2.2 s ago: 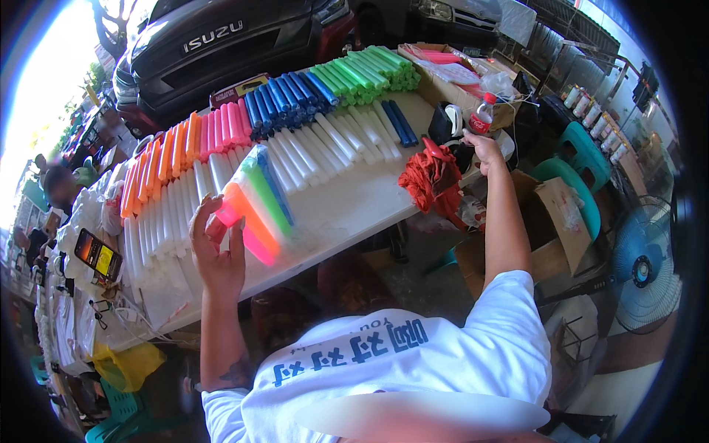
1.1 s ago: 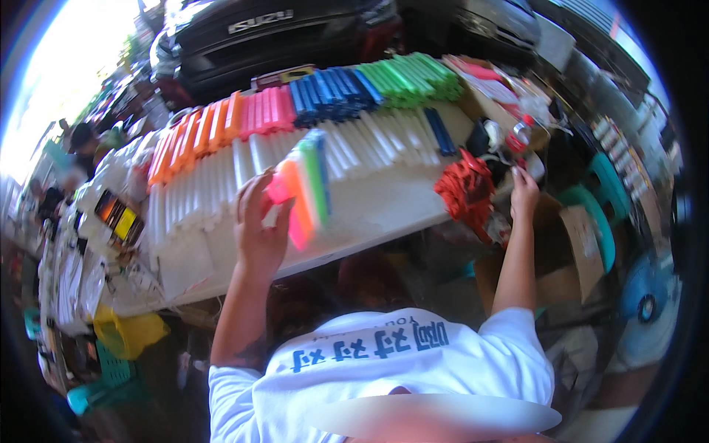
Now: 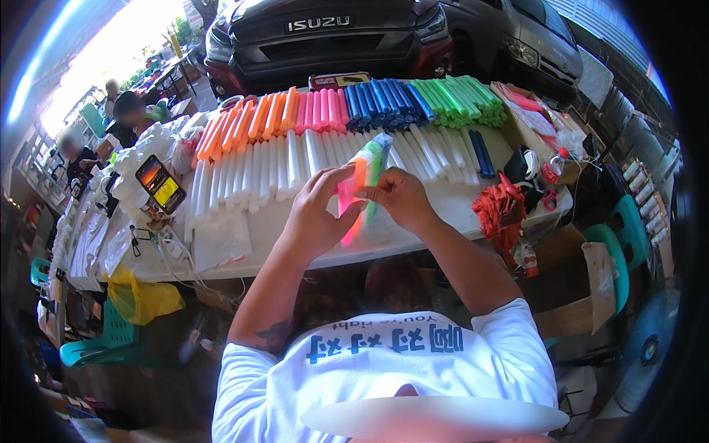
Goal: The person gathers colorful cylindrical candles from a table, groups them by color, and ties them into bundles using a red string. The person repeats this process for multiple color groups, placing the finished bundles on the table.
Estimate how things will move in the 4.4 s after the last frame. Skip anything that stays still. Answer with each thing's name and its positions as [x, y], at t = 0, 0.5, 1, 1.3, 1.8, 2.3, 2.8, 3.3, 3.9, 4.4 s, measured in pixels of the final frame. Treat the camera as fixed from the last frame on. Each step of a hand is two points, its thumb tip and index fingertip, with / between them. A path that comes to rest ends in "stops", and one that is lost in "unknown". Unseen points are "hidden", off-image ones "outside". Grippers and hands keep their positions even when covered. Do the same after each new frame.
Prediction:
wrapped pack of multicolored candles: [363, 186] [358, 181] [399, 222] [495, 313] [516, 314] [530, 314] [534, 318] hidden hidden hidden
left hand: [359, 202]/[352, 169] [363, 201]/[350, 182] [394, 226]/[396, 210] [416, 266]/[424, 229] [372, 264]/[377, 236] [373, 261]/[376, 237] [359, 258]/[363, 237] [288, 226]/[286, 210] [300, 252]/[295, 237] [301, 253]/[297, 238]
right hand: [360, 196]/[376, 197] [413, 225]/[411, 216] [429, 267]/[417, 253] [496, 336]/[492, 329] [530, 293]/[528, 293] [523, 319]/[525, 323] [536, 312]/[543, 313] [476, 204]/[480, 189] [380, 100]/[384, 101] [383, 109]/[390, 106]

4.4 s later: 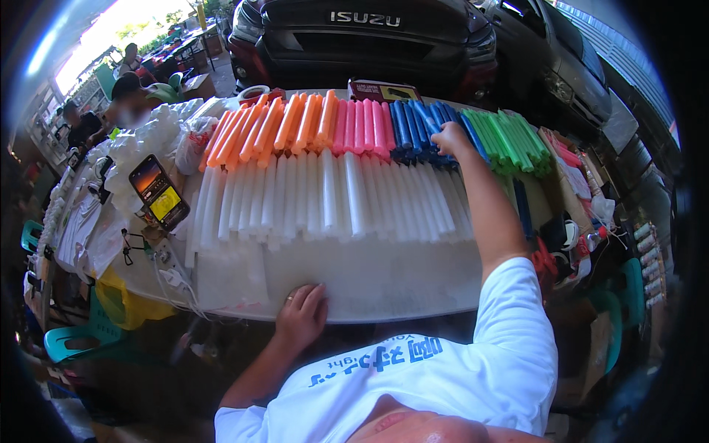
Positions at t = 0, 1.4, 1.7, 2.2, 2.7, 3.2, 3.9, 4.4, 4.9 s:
blue candle: [434, 127] [411, 285] [439, 314] [436, 319] [412, 306] [413, 306] [451, 183] [425, 186] [428, 187]
small crumpled whitish scrap: hidden hidden hidden [446, 318] [498, 328] hidden hidden hidden hidden
left hand: [323, 302]/[322, 288] [406, 277]/[404, 256] [437, 302]/[436, 285] [440, 309]/[440, 291] [403, 284]/[407, 267] [403, 288]/[407, 271] [405, 203]/[386, 189] [414, 210]/[389, 191] [416, 191]/[392, 189]
right hand: [432, 138]/[439, 135] [419, 313]/[414, 293] [448, 323]/[444, 305] [450, 320]/[441, 309] [506, 324]/[494, 321] [553, 297]/[554, 296] [436, 191]/[440, 193] [409, 191]/[416, 191] [407, 191]/[420, 186]

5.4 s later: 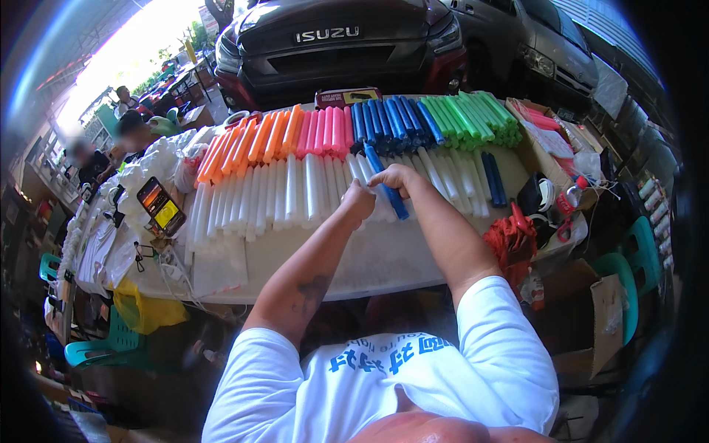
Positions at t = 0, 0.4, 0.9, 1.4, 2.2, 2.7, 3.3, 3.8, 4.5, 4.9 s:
blue candle: [385, 181] [380, 177] [384, 175] [398, 221] [394, 226] [388, 205] [399, 160] [426, 173] [462, 231] [364, 241]
bunch of white candles: [368, 186] [361, 187] [358, 168] [373, 227] [365, 232] [365, 203] [374, 187] stops
white candle: hidden hidden hidden hidden hidden hidden hidden hidden [452, 223] [349, 238]
left hand: [375, 195]/[364, 191] [367, 188]/[362, 190] [373, 204]/[352, 172] [380, 259]/[372, 231] [376, 257]/[371, 241] [379, 219]/[375, 208] [371, 216]/[350, 186] [353, 256]/[346, 232] [354, 260]/[351, 243] [361, 260]/[351, 227]
right hand: [364, 182]/[370, 185] [355, 181]/[357, 185] [364, 190]/[366, 166] [374, 257]/[379, 232] [376, 252]/[379, 237] [379, 209]/[379, 208] [393, 182]/[414, 160] [430, 190]/[439, 187] [433, 246]/[437, 229] [376, 273]/[373, 250]

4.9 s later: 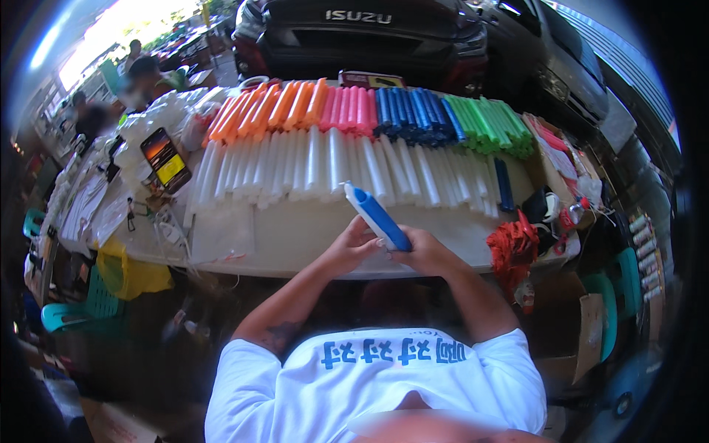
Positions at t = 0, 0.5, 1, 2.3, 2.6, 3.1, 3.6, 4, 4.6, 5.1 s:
blue candle: [383, 223] [358, 171] [315, 95] [337, 107] [338, 86] [373, 103] [356, 106] [351, 110] [358, 104] [384, 121]
left hand: [379, 241]/[370, 207] [313, 236]/[293, 206] [318, 247]/[307, 220] [310, 239]/[303, 222] [303, 236]/[301, 216] [346, 118]/[335, 113] [339, 117]/[334, 114] [338, 119]/[332, 118] [349, 115]/[342, 121] [357, 190]/[347, 137]
right hand: [392, 256]/[390, 233] [369, 190]/[372, 181] [313, 92]/[325, 92] [321, 123]/[336, 121] [328, 102]/[340, 101] [362, 108]/[366, 112] [343, 107]/[354, 111] [330, 107]/[345, 115] [336, 100]/[344, 120] [342, 172]/[358, 134]

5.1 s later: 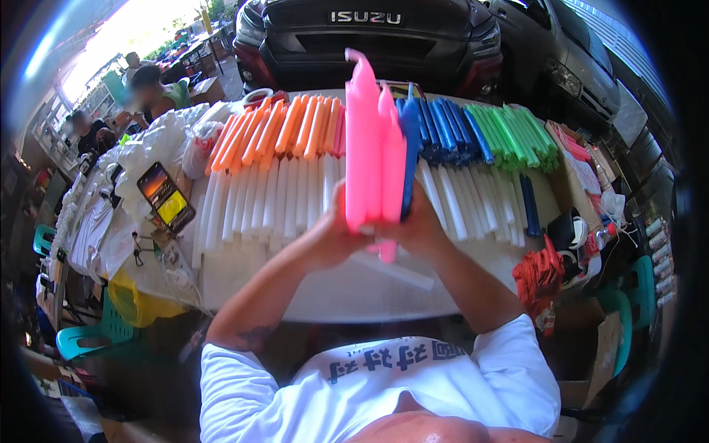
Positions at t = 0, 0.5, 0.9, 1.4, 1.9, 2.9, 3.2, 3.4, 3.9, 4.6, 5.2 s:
blue candle: [410, 155] [380, 233] [391, 233] [401, 233] [397, 236] [336, 245] [343, 250] [347, 254] [357, 263] stops
white candle: [399, 272] [399, 272] [399, 272] [399, 272] [399, 272] [399, 272] [399, 272] [399, 272] [399, 272] [399, 272] [376, 252]
bunch of pink candles: [373, 155] [352, 241] [357, 249] [369, 260] [371, 257] [337, 277] [333, 273] [333, 259] [383, 151] [375, 132] [382, 127]
pink candle: hidden hidden hidden hidden hidden hidden hidden [316, 270] [351, 275] stops
left hand: [380, 237]/[366, 174] [364, 290]/[365, 255] [374, 284]/[367, 239] [379, 291]/[374, 259] [379, 296]/[376, 262] [367, 293]/[364, 274] [370, 296]/[365, 274] [371, 291]/[354, 263] [398, 170]/[373, 150] [334, 288]/[333, 260] [330, 282]/[323, 260]
right hand: [363, 224]/[380, 173] [352, 283]/[365, 244] [356, 280]/[371, 237] [359, 292]/[376, 245] [361, 292]/[377, 249] [344, 284]/[348, 255] [345, 287]/[351, 262] [342, 275]/[339, 257] [374, 137]/[371, 140] [369, 123]/[377, 104] [392, 256]/[388, 247]

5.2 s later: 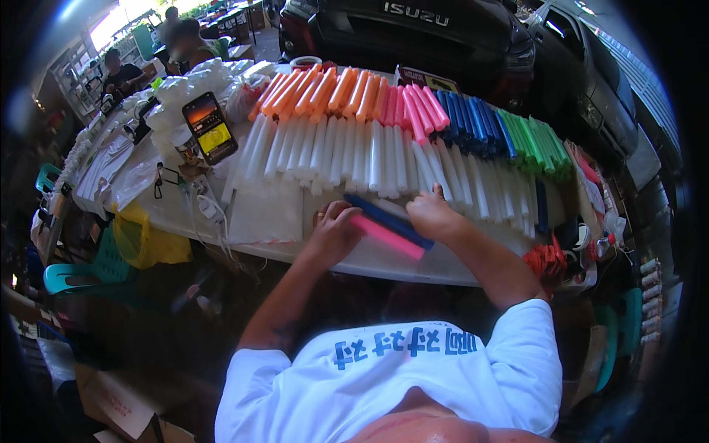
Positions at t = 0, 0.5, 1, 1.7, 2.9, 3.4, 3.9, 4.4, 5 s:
white candle: [408, 215] [396, 101] [398, 96] [480, 235] [449, 116] [395, 95] [390, 92] [387, 87] [376, 92]
orange candle: hidden [381, 100] [386, 93] [478, 221] [438, 122] [390, 102] [383, 102] [380, 105] [380, 111]
left hand: [361, 235]/[359, 212] [365, 235]/[358, 208] [362, 233]/[355, 205] [353, 228]/[348, 201] [361, 235]/[356, 200] [361, 92]/[343, 86] [369, 100]/[344, 91] [367, 91]/[345, 90] [364, 93]/[345, 101]
right hand: [421, 222]/[417, 214] [378, 95]/[389, 90] [387, 100]/[392, 87] [457, 229]/[460, 215] [432, 130]/[437, 128] [380, 94]/[389, 95] [381, 88]/[387, 84] [374, 85]/[380, 84] [356, 84]/[368, 92]

